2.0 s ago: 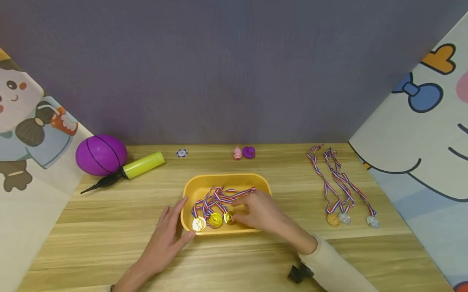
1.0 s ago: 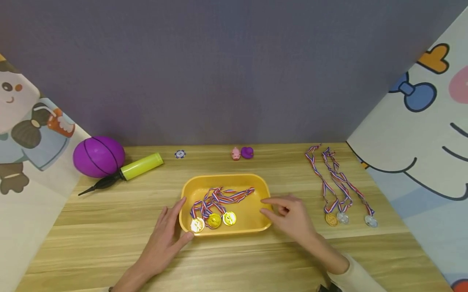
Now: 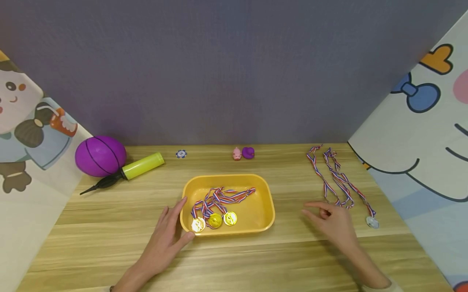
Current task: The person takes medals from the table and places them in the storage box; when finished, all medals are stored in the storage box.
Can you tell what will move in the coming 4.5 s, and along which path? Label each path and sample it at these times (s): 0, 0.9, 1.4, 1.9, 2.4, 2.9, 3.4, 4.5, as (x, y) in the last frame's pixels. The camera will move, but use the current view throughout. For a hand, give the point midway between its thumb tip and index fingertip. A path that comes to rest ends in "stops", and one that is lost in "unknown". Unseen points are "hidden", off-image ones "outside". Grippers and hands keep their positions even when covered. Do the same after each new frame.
bronze medal with striped ribbon: hidden hidden (330, 219) (324, 219) (325, 220) (328, 206) (326, 181) (325, 133)
right hand: (306, 211) (332, 218) (329, 222) (327, 222) (327, 222) (331, 208) (330, 182) (330, 134)

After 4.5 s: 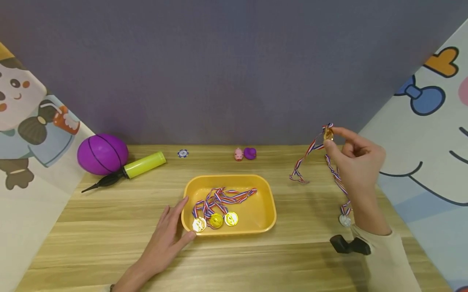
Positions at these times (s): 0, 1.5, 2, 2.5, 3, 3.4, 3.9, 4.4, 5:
bronze medal with striped ribbon: (328, 135) (310, 91) (275, 135) (256, 175) (246, 205) (242, 211) (242, 214) stops
right hand: (333, 135) (314, 94) (276, 136) (258, 178) (246, 205) (242, 215) (245, 220) (251, 207) (292, 203)

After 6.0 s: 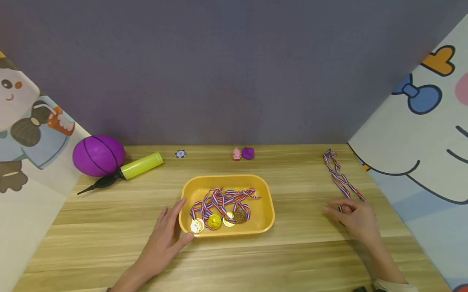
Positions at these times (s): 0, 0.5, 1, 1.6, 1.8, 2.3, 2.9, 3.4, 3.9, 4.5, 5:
silver medal with striped ribbon: (344, 220) (344, 220) (335, 216) (318, 219) (318, 219) (317, 220) (322, 209) (336, 180) (331, 156) (326, 131) (323, 107)
right hand: (331, 208) (352, 211) (336, 217) (319, 219) (320, 221) (319, 222) (325, 211) (341, 180) (335, 156) (329, 131) (326, 108)

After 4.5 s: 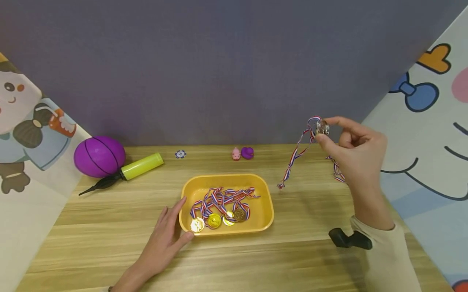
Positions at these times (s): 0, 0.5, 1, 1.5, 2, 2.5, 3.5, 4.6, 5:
silver medal with striped ribbon: (322, 128) (318, 104) (288, 122) (258, 164) (254, 187) (255, 202) (255, 209) stops
right hand: (325, 129) (322, 106) (291, 124) (260, 166) (256, 189) (256, 204) (255, 206) (302, 205) (322, 203)

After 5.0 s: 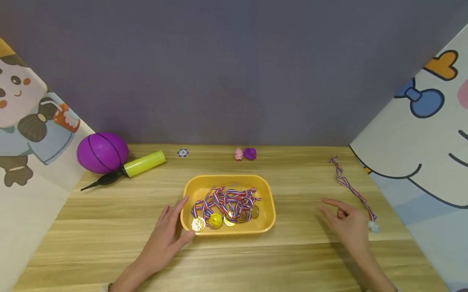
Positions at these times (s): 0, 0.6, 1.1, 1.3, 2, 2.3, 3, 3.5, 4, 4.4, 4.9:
silver medal with striped ribbon: (374, 226) (374, 226) (374, 226) (374, 224) (355, 223) (355, 223) (354, 223) (355, 218) (357, 205) (352, 189) (344, 163)
right hand: (324, 207) (356, 213) (382, 218) (380, 224) (354, 222) (354, 222) (355, 225) (358, 220) (361, 207) (356, 189) (349, 164)

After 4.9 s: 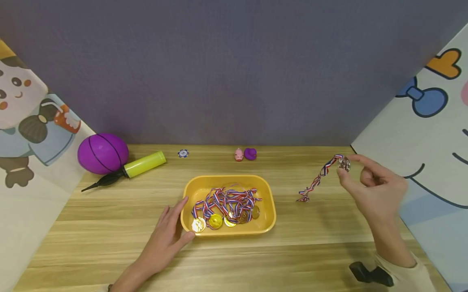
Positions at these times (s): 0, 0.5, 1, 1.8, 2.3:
silver medal with striped ribbon: (344, 163) (338, 145) (325, 131) (259, 174) hidden
right hand: (350, 164) (343, 143) (330, 129) (261, 175) unknown

